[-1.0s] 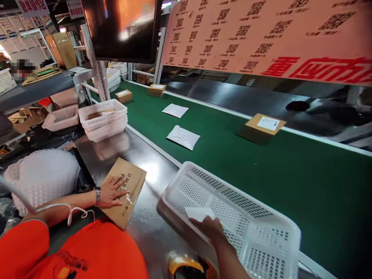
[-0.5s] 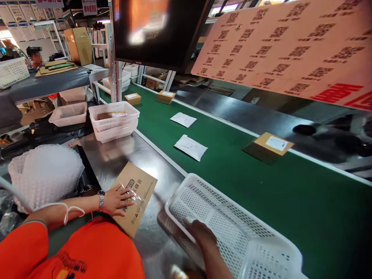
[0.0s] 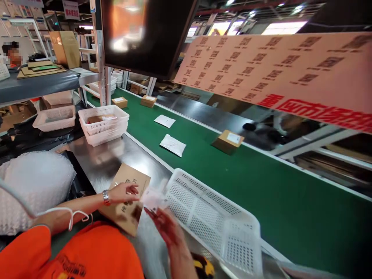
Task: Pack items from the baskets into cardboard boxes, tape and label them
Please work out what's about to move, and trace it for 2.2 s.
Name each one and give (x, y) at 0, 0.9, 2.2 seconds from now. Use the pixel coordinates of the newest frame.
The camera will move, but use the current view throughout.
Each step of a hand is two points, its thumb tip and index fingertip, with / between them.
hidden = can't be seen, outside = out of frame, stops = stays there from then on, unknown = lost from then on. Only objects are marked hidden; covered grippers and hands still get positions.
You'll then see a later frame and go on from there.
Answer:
white shipping label: (153, 199) (126, 187) (148, 233)
left hand: (139, 200)/(140, 189) (126, 197)/(128, 195) (150, 251)/(146, 245)

